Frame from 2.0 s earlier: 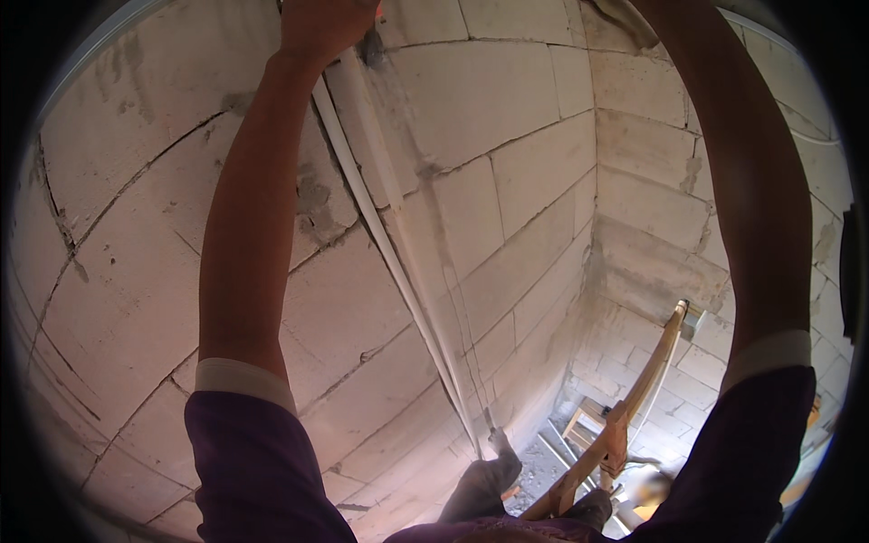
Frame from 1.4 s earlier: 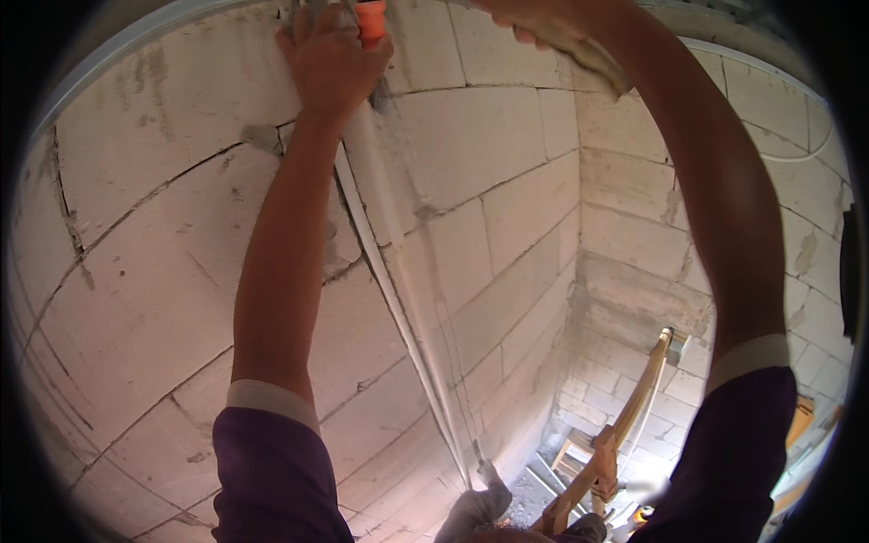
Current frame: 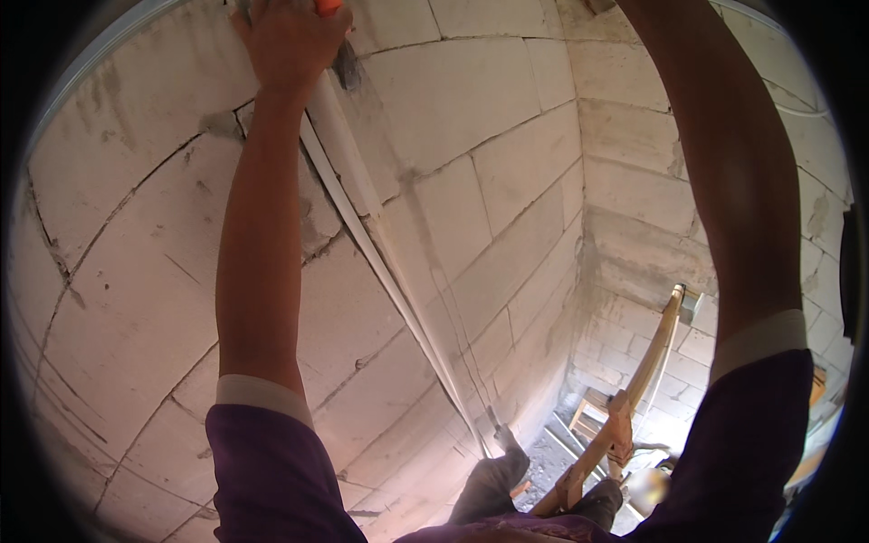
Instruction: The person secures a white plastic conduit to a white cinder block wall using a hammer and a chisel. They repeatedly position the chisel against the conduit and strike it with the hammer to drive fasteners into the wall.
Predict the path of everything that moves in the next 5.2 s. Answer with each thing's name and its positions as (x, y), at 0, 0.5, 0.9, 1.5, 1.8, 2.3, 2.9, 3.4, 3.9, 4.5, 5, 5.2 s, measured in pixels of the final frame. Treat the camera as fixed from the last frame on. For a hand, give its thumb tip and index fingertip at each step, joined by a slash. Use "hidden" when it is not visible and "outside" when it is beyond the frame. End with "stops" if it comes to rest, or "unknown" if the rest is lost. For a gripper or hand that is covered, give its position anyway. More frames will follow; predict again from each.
orange-handled chisel: (327, 7) (348, 38) (324, 47) (492, 337) (451, 321) (353, 283) (241, 394) (247, 386) (243, 378) (236, 384) (228, 379) (237, 365)
claw hammer with pale handle: (597, 5) (603, 115) (566, 339) (547, 362) (544, 348) (487, 294) (441, 84) (414, 120) (421, 124) (431, 67) (464, 45) (418, 126)
left hand: (333, 3)/outside (340, 22)/outside (362, 58)/(322, 19) (510, 338)/(508, 334) (490, 328)/(488, 312) (386, 276)/(388, 266) (233, 399)/(248, 357) (237, 396)/(257, 352) (225, 388)/(250, 339) (211, 396)/(242, 344) (198, 393)/(228, 336) (202, 376)/(235, 323)
right hand: outside (566, 55)/(579, 78) (564, 335)/(546, 348) (541, 375)/(554, 360) (527, 364)/(549, 338) (493, 342)/(488, 337) (424, 120)/(452, 112) (426, 129)/(451, 131) (428, 144)/(456, 138) (443, 107)/(473, 109) (436, 76)/(468, 78) (430, 139)/(459, 130)

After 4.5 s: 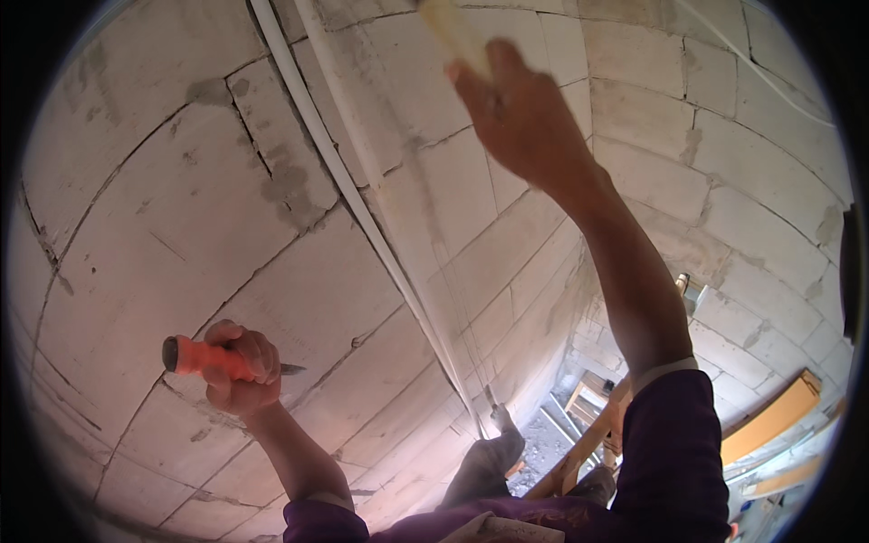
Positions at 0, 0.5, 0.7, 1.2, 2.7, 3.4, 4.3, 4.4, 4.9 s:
orange-handled chisel: (228, 362) (220, 358) (229, 343) (215, 343) (203, 346) (209, 333) (214, 335) (213, 344) (213, 335)
claw hammer with pale handle: (448, 27) (486, 6) (432, 91) (439, 96) (449, 24) (436, 107) (441, 100) (447, 69) (488, 54)
left hand: (203, 376)/(235, 320) (189, 373)/(220, 312) (193, 355)/(228, 298) (181, 365)/(214, 302) (159, 357)/(191, 297) (164, 347)/(198, 290) (166, 349)/(198, 291) (166, 358)/(196, 304) (161, 347)/(193, 293)
right hand: (460, 70)/(493, 74) (454, 36)/(488, 42) (444, 104)/(476, 97) (447, 120)/(476, 117) (444, 76)/(476, 78) (451, 144)/(476, 138) (457, 140)/(480, 138) (461, 113)/(487, 111) (478, 105)/(506, 103)

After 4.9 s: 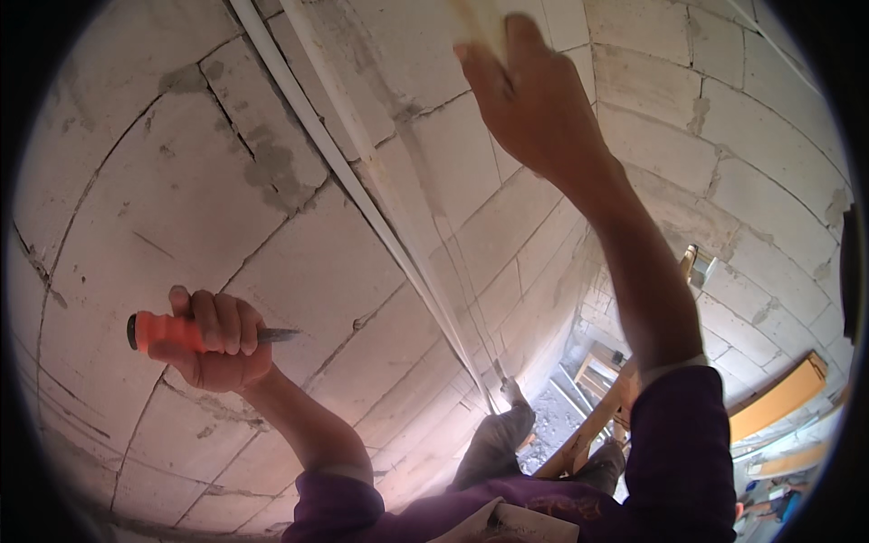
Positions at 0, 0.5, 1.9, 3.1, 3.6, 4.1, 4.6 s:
orange-handled chisel: (204, 335) (190, 350) (181, 347) (165, 100) (321, 46) (298, 64) (197, 91)
claw hammer with pale handle: (475, 16) (483, 11) (439, 64) (422, 148) (435, 125) (620, 236) (588, 276)
white plastic conduit: (392, 201) (392, 201) (392, 201) (392, 201) (381, 191) (341, 217) (214, 265)
left hand: (153, 354)/(179, 294) (141, 369)/(161, 309) (130, 367)/(153, 304) (197, 92)/(176, 96) (347, 51)/(304, 15) (293, 80)/(286, 40) (201, 101)/(199, 37)
right hand: (468, 69)/(498, 66) (442, 70)/(479, 59) (451, 127)/(478, 120) (419, 190)/(443, 179) (431, 182)/(449, 172) (598, 255)/(593, 264) (579, 293)/(574, 303)

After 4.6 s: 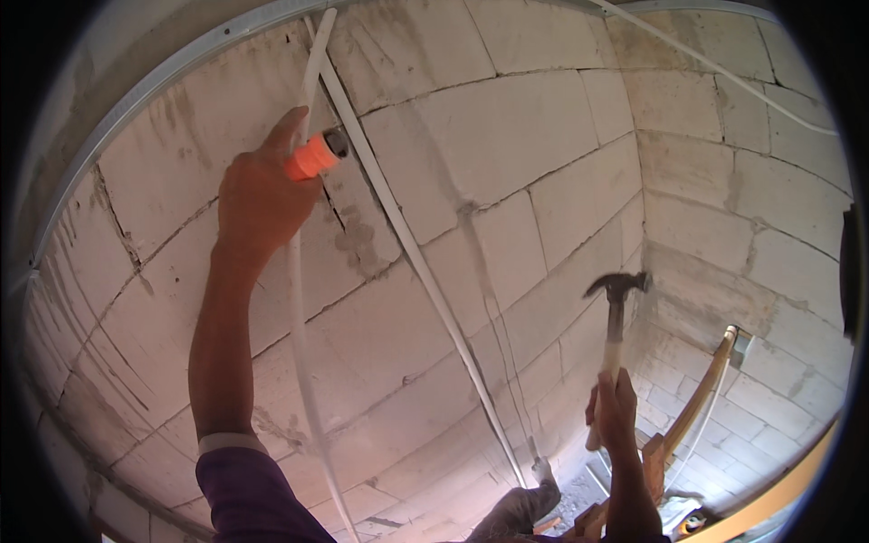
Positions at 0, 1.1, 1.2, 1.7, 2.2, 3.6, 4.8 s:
orange-handled chisel: (299, 166) (324, 168) (327, 165) (340, 160) (334, 163) (336, 164) (349, 160)
claw hammer with pale handle: (612, 356) (441, 30) (464, 22) (475, 20) (432, 98) (413, 60) (407, 53)
white plastic conduit: (297, 305) (326, 301) (328, 301) (342, 299) (335, 302) (339, 302) (352, 304)
left hand: (302, 175)/(301, 120) (316, 179)/(315, 115) (321, 178)/(317, 115) (329, 176)/(324, 116) (329, 176)/(323, 112) (328, 177)/(322, 116) (340, 178)/(334, 113)
right hand: (602, 371)/(598, 380) (417, 44)/(448, 56) (426, 15)/(455, 29) (421, 53)/(458, 59) (432, 111)/(468, 109) (413, 87)/(446, 86) (400, 78)/(433, 75)

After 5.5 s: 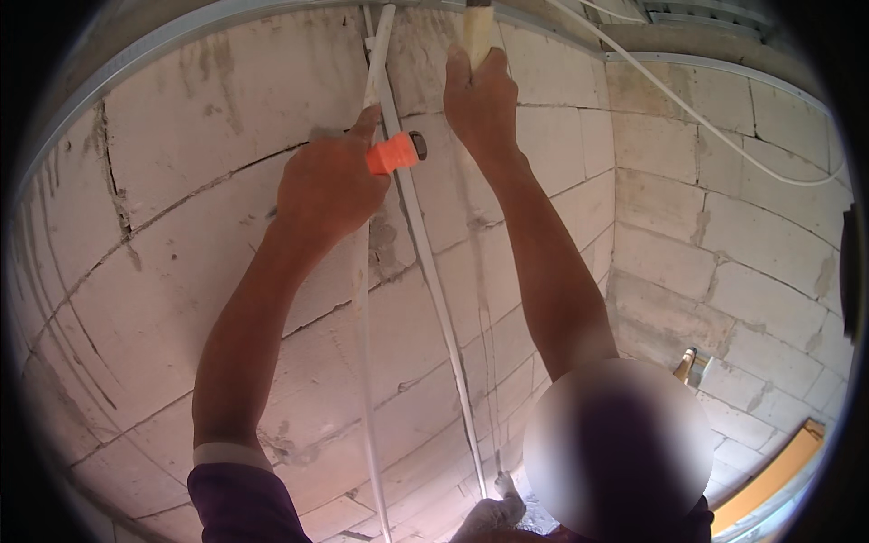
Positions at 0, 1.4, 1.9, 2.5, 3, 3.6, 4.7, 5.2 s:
claw hammer with pale handle: (478, 27) (512, 26) (497, 30) (452, 76) (460, 79) (514, 44) (457, 97) (447, 62)
right hand: (446, 61)/(470, 76) (477, 43)/(497, 60) (457, 66)/(483, 78) (445, 104)/(471, 111) (449, 101)/(476, 113) (473, 64)/(498, 78) (453, 122)/(478, 126) (438, 95)/(465, 103)

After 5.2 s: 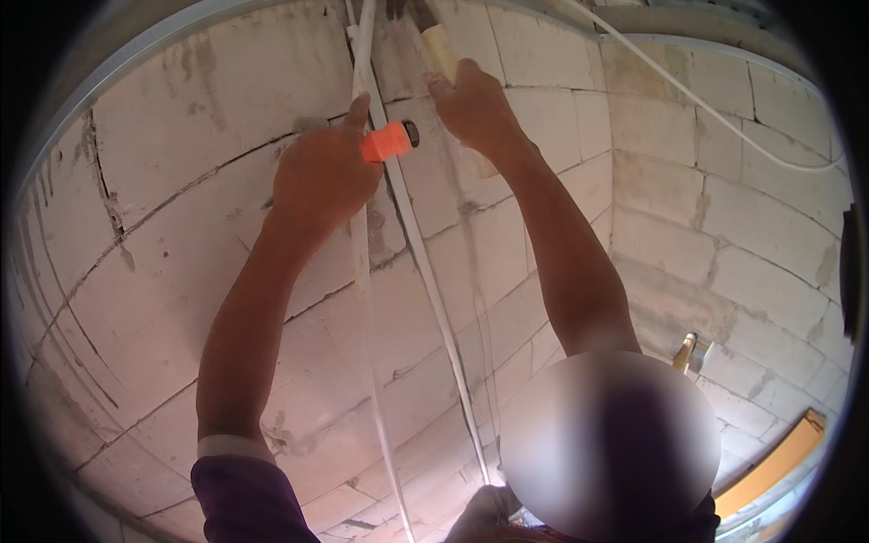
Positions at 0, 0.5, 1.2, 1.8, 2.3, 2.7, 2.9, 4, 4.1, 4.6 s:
orange-handled chisel: (369, 148) (375, 147) (384, 148) (378, 146) (382, 144) (379, 142) (384, 145) stops
claw hammer with pale handle: (437, 45) (464, 25) (440, 53) (492, 37) (502, 35) (496, 31) (469, 97) (526, 62) (479, 116) (568, 339)
white plastic conduit: (364, 288) (367, 293) (375, 291) (373, 286) (377, 286) (374, 289) (379, 293) (380, 286) (384, 287) (383, 270)
left hand: (360, 164)/(358, 105) (364, 161)/(360, 103) (370, 162)/(366, 102) (366, 161)/(362, 100) (374, 160)/(367, 102) (371, 157)/(366, 97) (369, 153)/(365, 96) (373, 159)/(367, 102) (380, 159)/(375, 99) (382, 159)/(386, 116)
right hand: (429, 79)/(457, 86) (436, 56)/(467, 67) (426, 82)/(455, 87) (461, 43)/(495, 61) (467, 26)/(494, 46) (466, 52)/(489, 63) (463, 117)/(489, 116) (483, 75)/(512, 91) (470, 142)/(497, 148) (554, 357)/(558, 356)

